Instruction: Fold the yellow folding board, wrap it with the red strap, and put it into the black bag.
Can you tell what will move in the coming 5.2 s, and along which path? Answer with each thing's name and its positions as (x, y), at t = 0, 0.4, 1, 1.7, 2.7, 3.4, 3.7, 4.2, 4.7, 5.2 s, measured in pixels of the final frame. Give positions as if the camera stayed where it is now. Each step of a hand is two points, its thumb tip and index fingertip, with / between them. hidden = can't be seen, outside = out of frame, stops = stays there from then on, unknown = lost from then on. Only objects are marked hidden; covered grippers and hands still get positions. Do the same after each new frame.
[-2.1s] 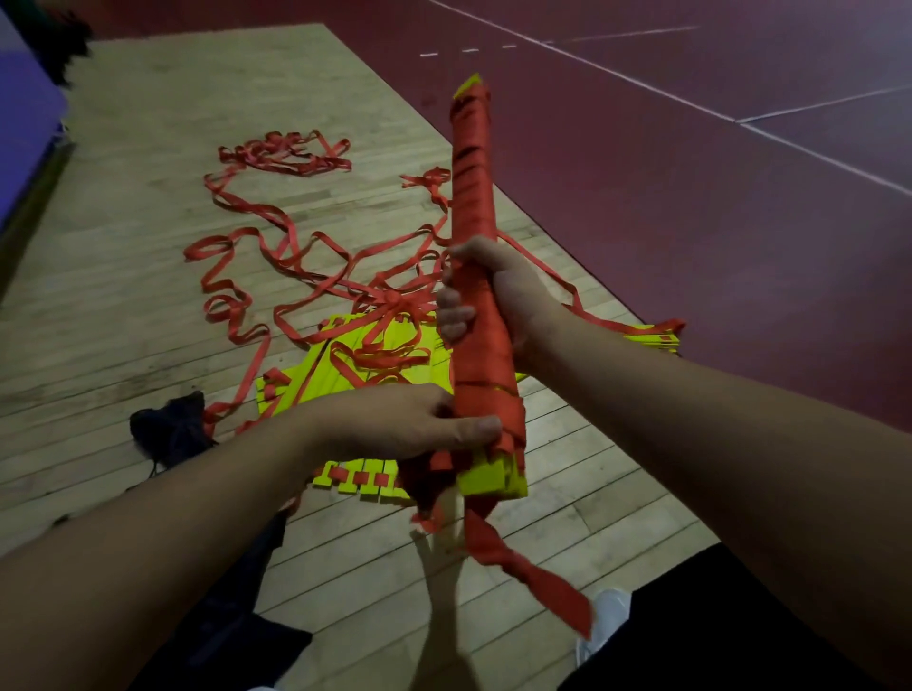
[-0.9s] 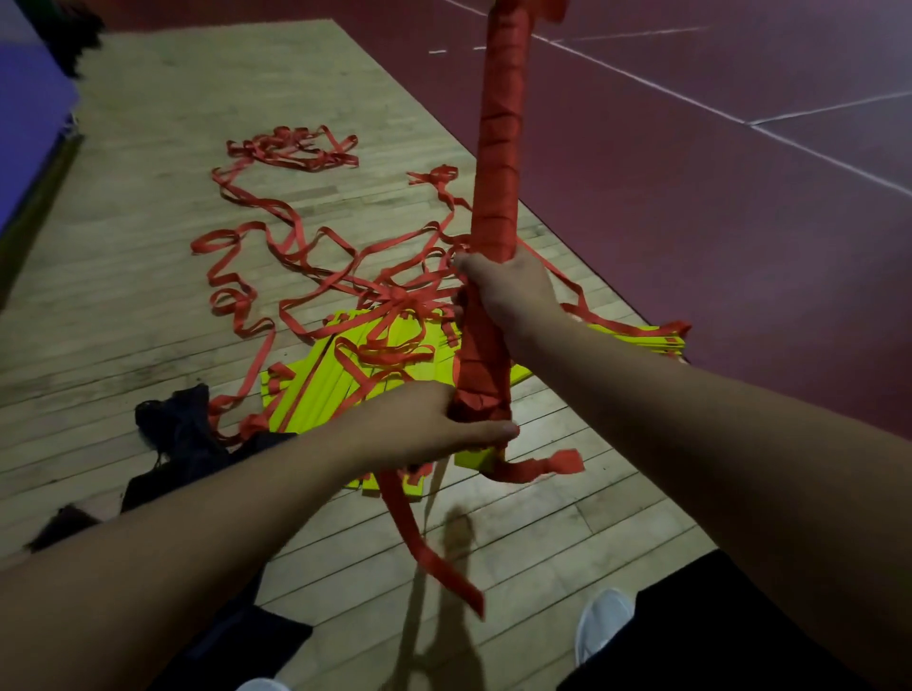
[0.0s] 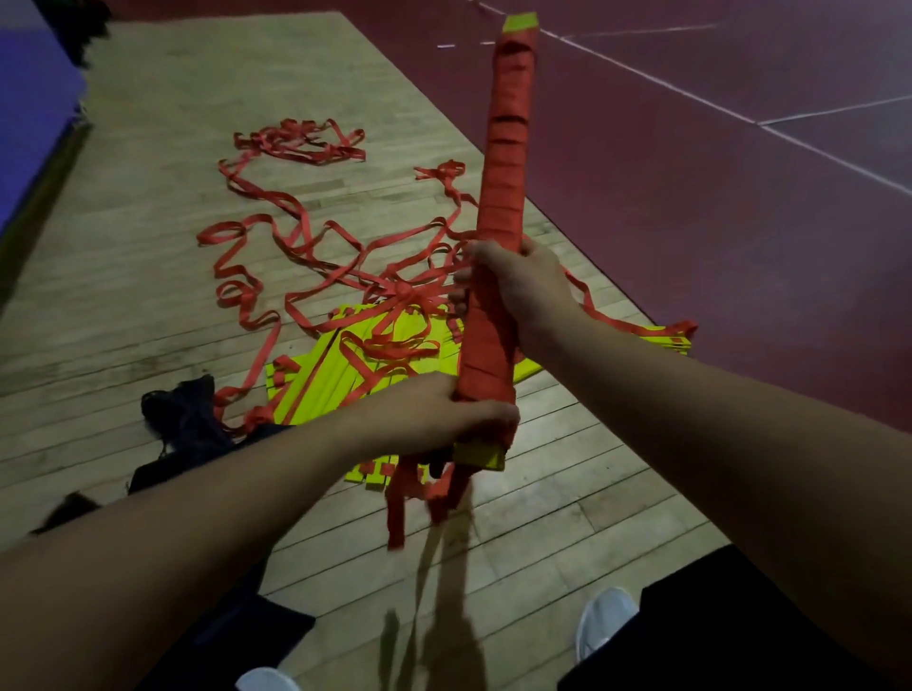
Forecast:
yellow folding board wrapped in red strap: (496, 249) (490, 270) (498, 252) (490, 264) (477, 268) (459, 302) (456, 258) (457, 297) (483, 278) (493, 294)
left hand: (527, 408)/(497, 423) (513, 350)/(521, 417) (476, 482)/(488, 478) (520, 434)/(529, 423) (492, 441)/(473, 437) (484, 471)/(498, 467) (508, 419)/(478, 427) (466, 431)/(466, 440) (524, 422)/(507, 420) (521, 464)/(499, 450)
right hand: (465, 243)/(471, 246) (458, 228)/(463, 255) (462, 252)/(469, 268) (459, 231)/(451, 253) (434, 271)/(441, 278) (418, 269)/(418, 287) (435, 228)/(428, 266) (427, 273)/(432, 272) (477, 218)/(453, 256) (442, 283)/(467, 260)

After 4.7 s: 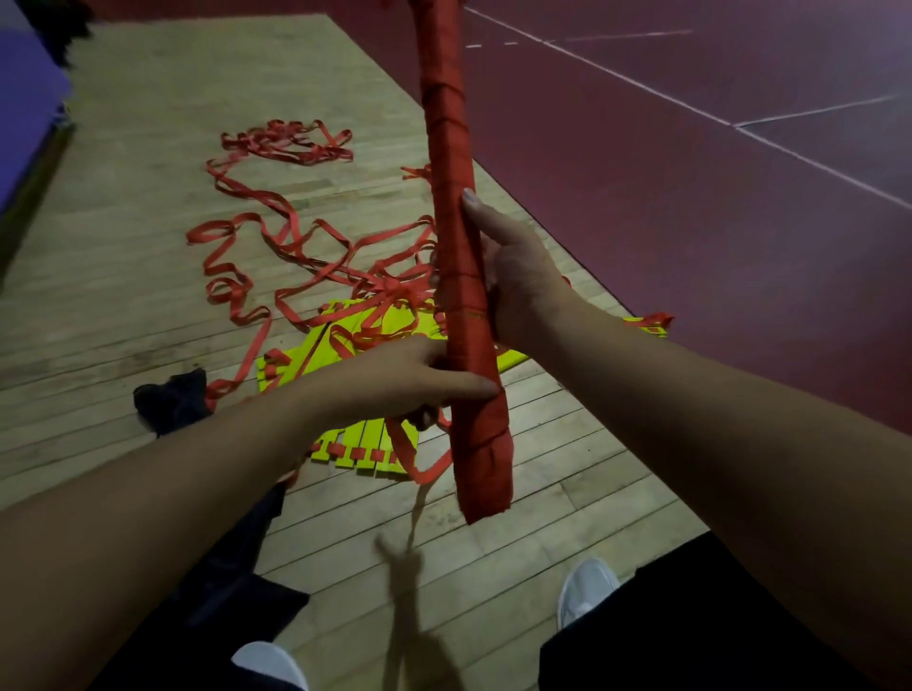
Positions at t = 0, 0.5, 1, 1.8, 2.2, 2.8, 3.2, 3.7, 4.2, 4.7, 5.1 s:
yellow folding board wrapped in red strap: (459, 256) (468, 271) (485, 300) (501, 255) (505, 265) (503, 285) (492, 274) (486, 322) (470, 304) (466, 300) (478, 292)
left hand: (497, 383)/(483, 385) (494, 420)/(476, 412) (496, 420)/(492, 412) (460, 387)/(438, 376) (480, 409)/(471, 379) (486, 450)/(500, 412) (521, 423)/(476, 424) (482, 432)/(462, 454) (473, 406)/(465, 404) (456, 410)/(429, 430) (441, 387)/(441, 399)
right hand: (452, 202)/(433, 238) (422, 261)/(446, 243) (499, 195)/(456, 252) (545, 187)/(486, 231) (506, 197)/(496, 232) (474, 211)/(470, 232) (457, 225)/(469, 244) (438, 283)/(443, 283) (439, 245)/(436, 257) (478, 216)/(439, 259) (442, 274)/(447, 270)

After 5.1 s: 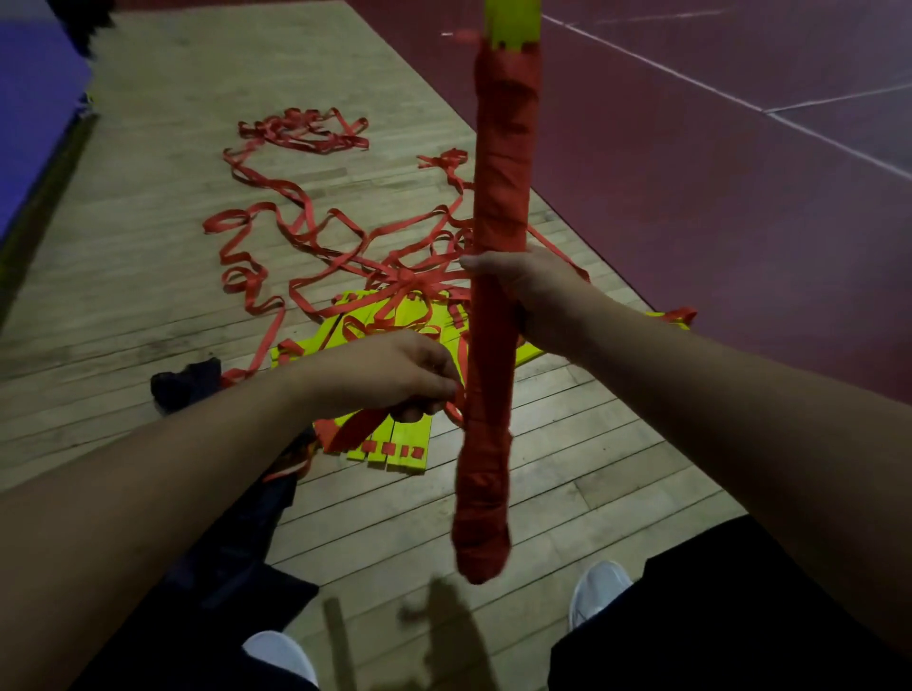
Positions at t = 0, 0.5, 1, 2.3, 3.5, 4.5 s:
yellow folding board wrapped in red strap: (494, 285) (478, 314) (499, 328) (482, 356) (475, 355) (438, 345)
left hand: (453, 384)/(453, 397) (506, 389)/(459, 392) (505, 396)/(475, 391) (493, 399)/(492, 394) (513, 389)/(476, 399) (423, 317)/(399, 343)
right hand: (457, 265)/(462, 262) (475, 229)/(459, 259) (472, 249)/(475, 262) (456, 244)/(427, 272) (459, 246)/(461, 263) (430, 281)/(411, 339)

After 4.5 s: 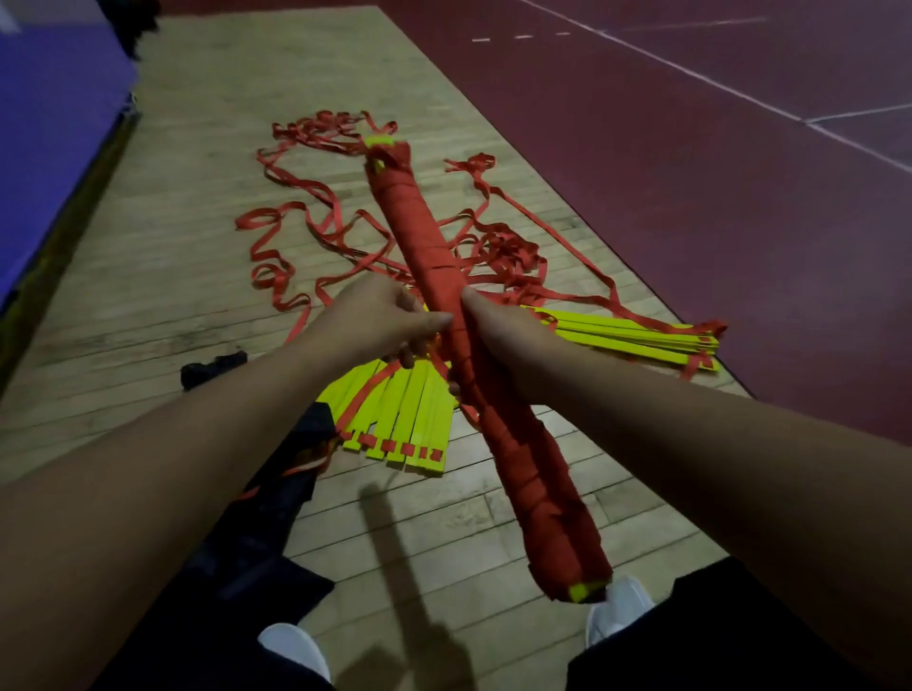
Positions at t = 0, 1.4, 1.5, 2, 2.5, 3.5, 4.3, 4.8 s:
yellow folding board wrapped in red strap: (467, 349) (370, 431) (371, 426) (408, 327) (496, 310) (518, 278) (495, 269) (487, 329)
black drawstring bag: hidden (253, 462) (248, 448) (302, 398) (477, 437) (446, 405) (421, 419) (358, 376)
left hand: (454, 320)/(429, 345) (276, 413)/(274, 416) (273, 395)/(272, 394) (326, 350)/(345, 316) (434, 326)/(450, 325) (398, 248)/(435, 296) (404, 333)/(403, 344) (277, 240)/(288, 249)
right hand: (463, 284)/(440, 342) (334, 395)/(348, 431) (334, 389)/(350, 425) (362, 282)/(365, 312) (454, 330)/(457, 324) (469, 259)/(486, 265) (453, 280)/(468, 277) (458, 351)/(474, 339)

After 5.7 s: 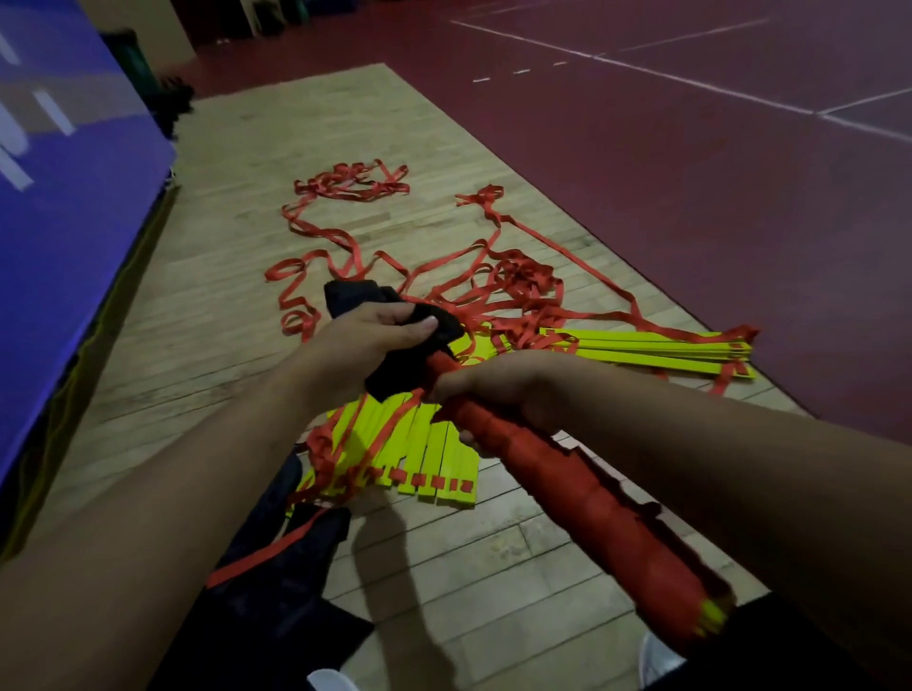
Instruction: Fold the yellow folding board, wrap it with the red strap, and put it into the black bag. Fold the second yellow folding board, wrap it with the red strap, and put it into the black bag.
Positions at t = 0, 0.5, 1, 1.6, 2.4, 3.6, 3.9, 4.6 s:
yellow folding board wrapped in red strap: (499, 435) (513, 404) hidden hidden hidden hidden hidden hidden
black drawstring bag: (399, 349) (440, 361) (461, 373) (458, 457) (164, 476) (130, 501) stops
yellow slatted folding board with red strap: (413, 427) (413, 427) (413, 427) (413, 427) (413, 427) (353, 398) (358, 385) (296, 382)
left hand: (434, 326)/(448, 329) (444, 323)/(472, 321) (334, 242)/(353, 240) (341, 275)/(359, 267) (158, 534)/(134, 507) (392, 482)/(384, 456) (408, 470)/(401, 471) (401, 361)/(394, 365)
right hand: (427, 402)/(446, 415) (478, 341)/(468, 346) (500, 287)/(499, 264) (347, 377)/(353, 363) (166, 429)/(175, 428) (441, 449)/(454, 457) (433, 447)/(433, 446) (386, 406)/(394, 410)

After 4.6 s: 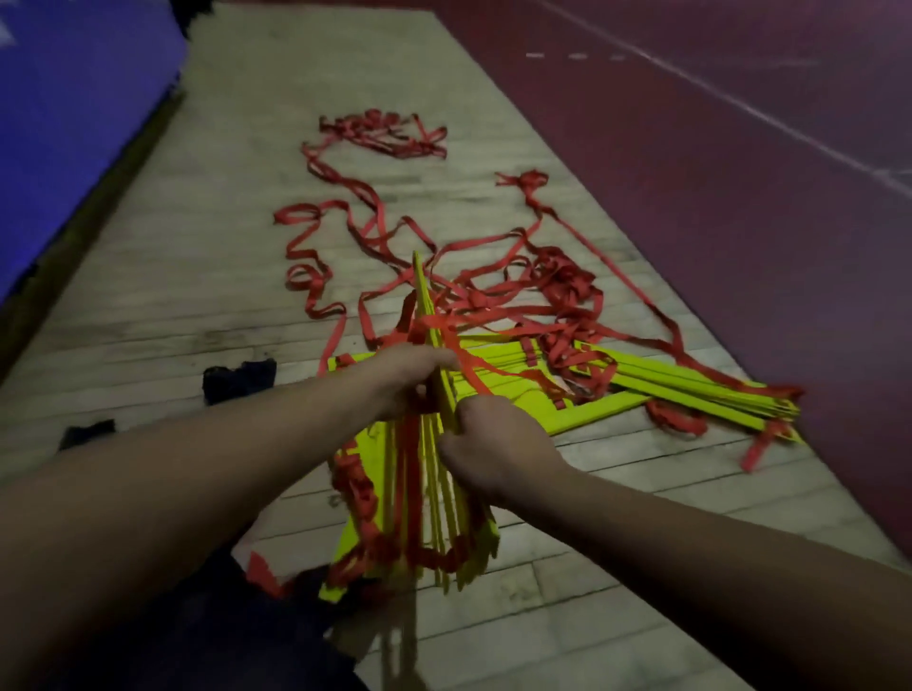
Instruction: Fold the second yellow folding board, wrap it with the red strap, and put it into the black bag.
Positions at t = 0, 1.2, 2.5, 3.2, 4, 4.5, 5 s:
yellow slatted folding board with red strap: (425, 442) (428, 486) (555, 463) (539, 468) (579, 462) (619, 422) (615, 408)
left hand: (462, 367)/(455, 372) (378, 392)/(422, 340) (573, 363)/(563, 383) (562, 335)/(560, 353) (491, 363)/(474, 404) (531, 325)/(558, 361) (610, 325)/(618, 343)
right hand: (449, 431)/(465, 441) (725, 404)/(752, 411) (614, 298)/(580, 311) (617, 322)/(591, 328) (572, 339)/(559, 342) (668, 283)/(625, 287) (626, 303)/(600, 317)

